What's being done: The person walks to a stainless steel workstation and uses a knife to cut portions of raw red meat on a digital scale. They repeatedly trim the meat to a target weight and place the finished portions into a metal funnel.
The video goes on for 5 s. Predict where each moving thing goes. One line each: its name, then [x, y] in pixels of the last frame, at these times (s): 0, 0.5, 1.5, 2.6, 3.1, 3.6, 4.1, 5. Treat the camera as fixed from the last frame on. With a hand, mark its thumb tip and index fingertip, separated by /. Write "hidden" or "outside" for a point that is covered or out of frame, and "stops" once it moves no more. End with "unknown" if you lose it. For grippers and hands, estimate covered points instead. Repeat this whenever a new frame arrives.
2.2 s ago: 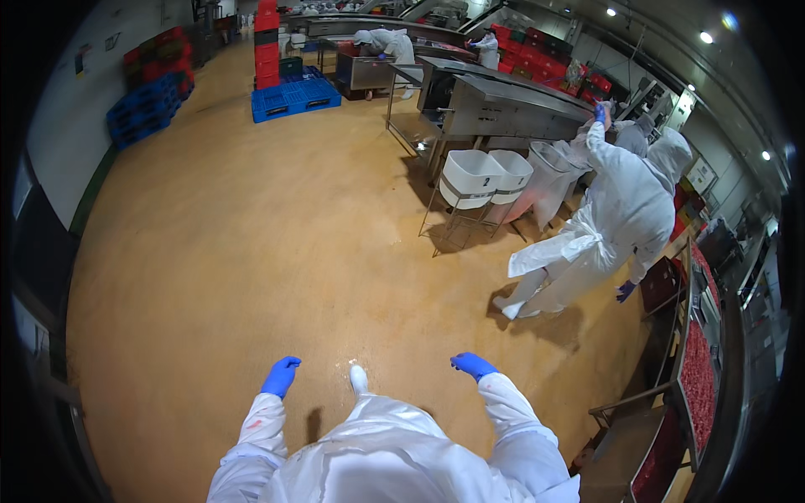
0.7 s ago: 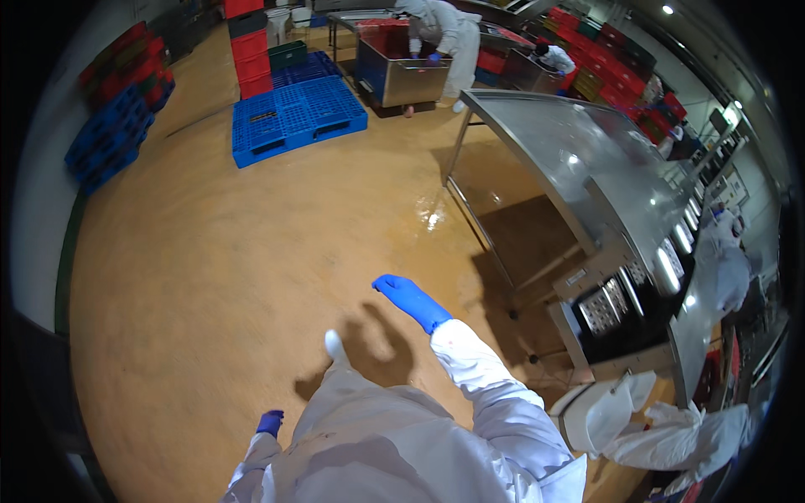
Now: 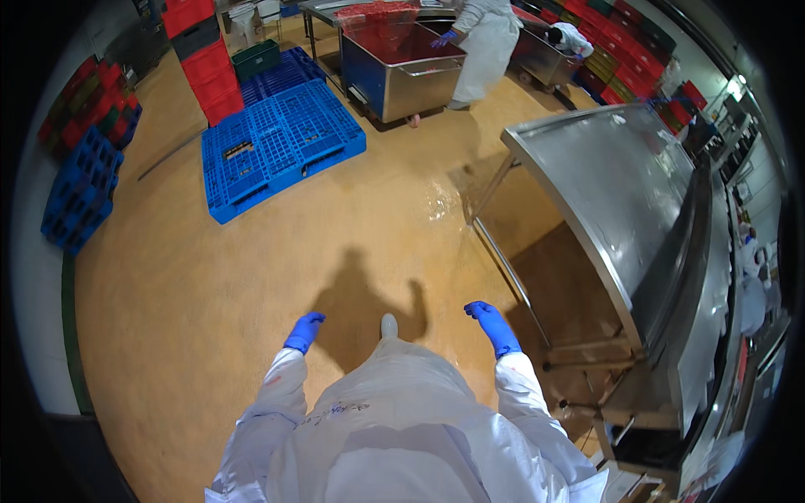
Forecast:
left hand: [316, 324]/[322, 319] [301, 290]/[306, 291] [399, 118]/[397, 123] [497, 82]/[496, 85] [505, 82]/[505, 85] [550, 77]/[546, 78] [565, 77]/[562, 78] [589, 79]/[589, 80]
right hand: [472, 308]/[465, 309] [439, 155]/[436, 160] [541, 114]/[550, 118] [592, 115]/[596, 119] [584, 72]/[583, 72] [607, 92]/[605, 93] [620, 83]/[619, 85] [630, 86]/[628, 88]

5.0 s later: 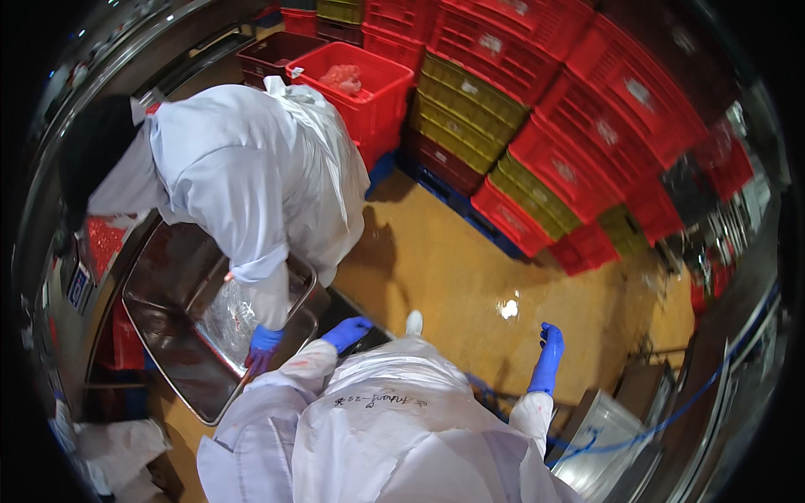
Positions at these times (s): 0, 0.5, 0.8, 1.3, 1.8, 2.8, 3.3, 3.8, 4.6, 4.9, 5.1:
left hand: [366, 331]/[371, 326] [353, 299]/[354, 298] [349, 244]/[350, 247] [335, 226]/[335, 230] [325, 199]/[324, 207] [370, 213]/[368, 220] [369, 245]/[367, 249] [375, 243]/[373, 249] [362, 251]/[362, 255] [365, 249]/[366, 250] [346, 248]/[347, 250]
right hand: [552, 328]/[544, 325] [449, 140]/[442, 140] [429, 125]/[424, 128] [371, 94]/[364, 98] [297, 110]/[297, 136] [305, 139]/[308, 152] [308, 151]/[307, 161] [325, 133]/[322, 139] [238, 76]/[227, 84] [241, 84]/[228, 88] [240, 90]/[227, 93]

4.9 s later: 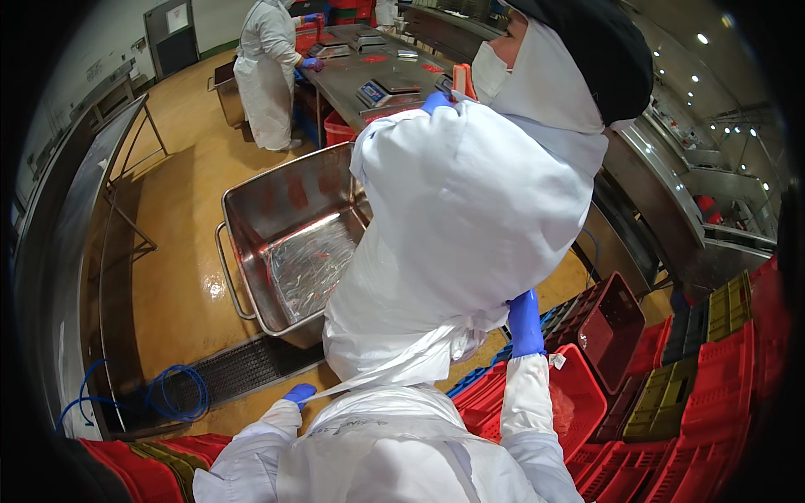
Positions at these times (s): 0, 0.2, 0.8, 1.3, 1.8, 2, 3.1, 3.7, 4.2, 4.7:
left hand: [314, 395]/[315, 396] [323, 379]/[324, 380] [361, 137]/[357, 128] [324, 320]/[317, 312] [369, 409]/[363, 408] [365, 297]/[358, 290] [348, 177]/[349, 159] [449, 215]/[443, 208] [513, 238]/[508, 240] [546, 244]/[543, 248]
right hand: [510, 284]/[514, 266] [501, 283]/[506, 265] [462, 266]/[464, 247] [409, 283]/[409, 252] [504, 160]/[487, 154] [608, 126]/[596, 99] [574, 191]/[576, 209] [589, 186]/[589, 189] [611, 179]/[610, 181] [583, 142]/[584, 141]

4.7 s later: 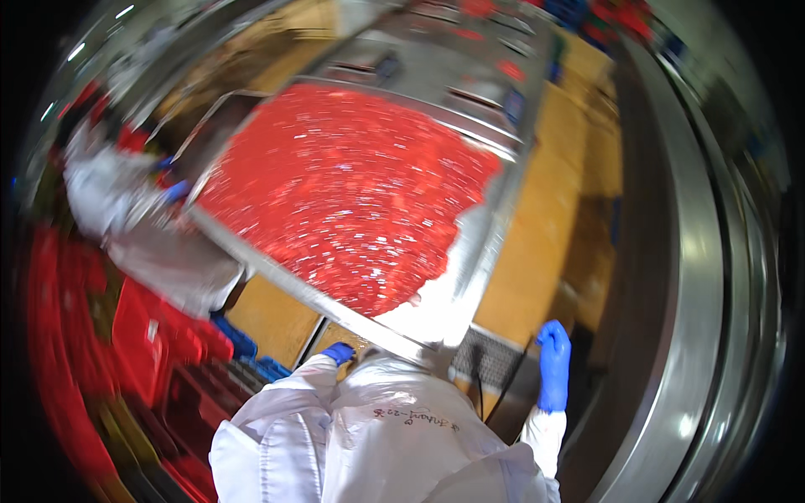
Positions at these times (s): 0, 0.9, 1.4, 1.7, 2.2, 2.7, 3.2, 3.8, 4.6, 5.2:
left hand: [356, 356]/[354, 356] [302, 369]/[292, 365] [404, 230]/[411, 228] [454, 160]/[456, 170] [487, 127]/[488, 126] [480, 116]/[468, 106] [481, 167]/[469, 167] [489, 181]/[478, 179] [484, 190]/[474, 189] [485, 189]/[474, 189]
right hand: [547, 342]/[544, 341] [567, 209]/[561, 216] [606, 176]/[605, 174] [608, 126]/[604, 130] [595, 122]/[598, 126] [535, 82]/[527, 77] [533, 84]/[530, 87] [525, 96]/[525, 100] stops

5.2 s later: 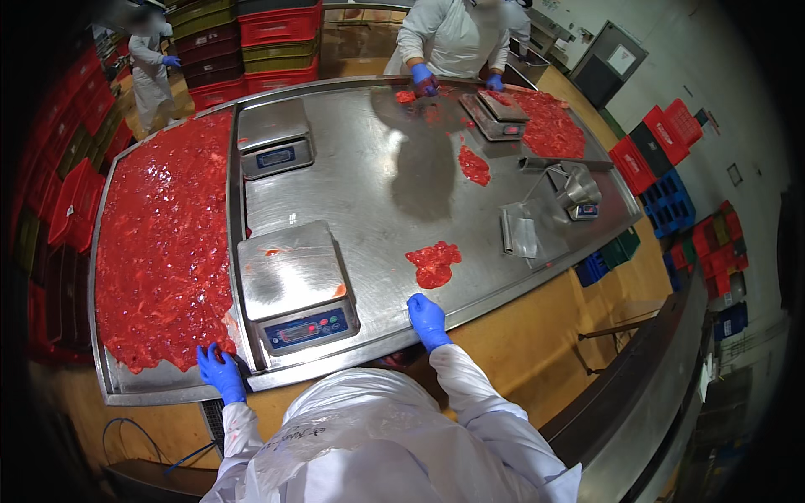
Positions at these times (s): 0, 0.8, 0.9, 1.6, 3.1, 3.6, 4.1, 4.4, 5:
metal scissors: hidden hidden hidden [381, 199] [365, 233] [389, 275] [356, 315] [301, 332] [194, 358]
right hand: [412, 301]/[412, 303] [414, 304]/[414, 307] [414, 303]/[414, 306] [415, 302]/[414, 304] [379, 247]/[383, 241] [387, 292]/[391, 290] [364, 333]/[358, 332] [326, 348]/[319, 362] [200, 345]/[208, 373]

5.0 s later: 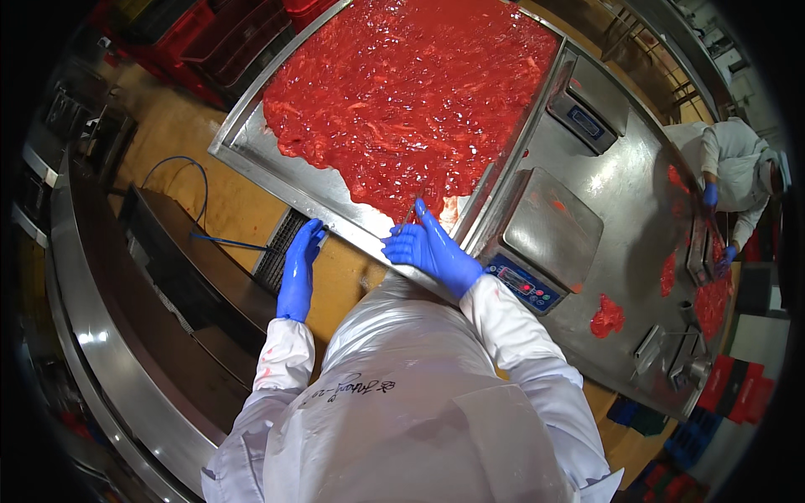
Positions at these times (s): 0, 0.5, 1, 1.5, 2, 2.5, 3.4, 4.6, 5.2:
metal scissors: [410, 214] [411, 201] [435, 206] [551, 279] [600, 314] [610, 330] [577, 272] [579, 259] [555, 270]
portion of raw red meat: hidden hidden hidden [426, 185] [430, 171] [501, 167] [570, 235] stops
left hand: [305, 238]/[319, 223] [303, 211]/[319, 201] [343, 182]/[352, 179] [417, 194]/[427, 172] [413, 169]/[429, 159] [501, 151]/[505, 138] [550, 238]/[558, 228] [554, 234]/[562, 226] [552, 230]/[555, 221]
right hand: [419, 204]/[397, 232] [414, 201]/[398, 222] [431, 215]/[414, 232] [528, 285]/[510, 280] [568, 315]/[558, 311] [589, 330]/[577, 325] [563, 276]/[541, 289] [569, 266]/[542, 279] [538, 263]/[517, 270]

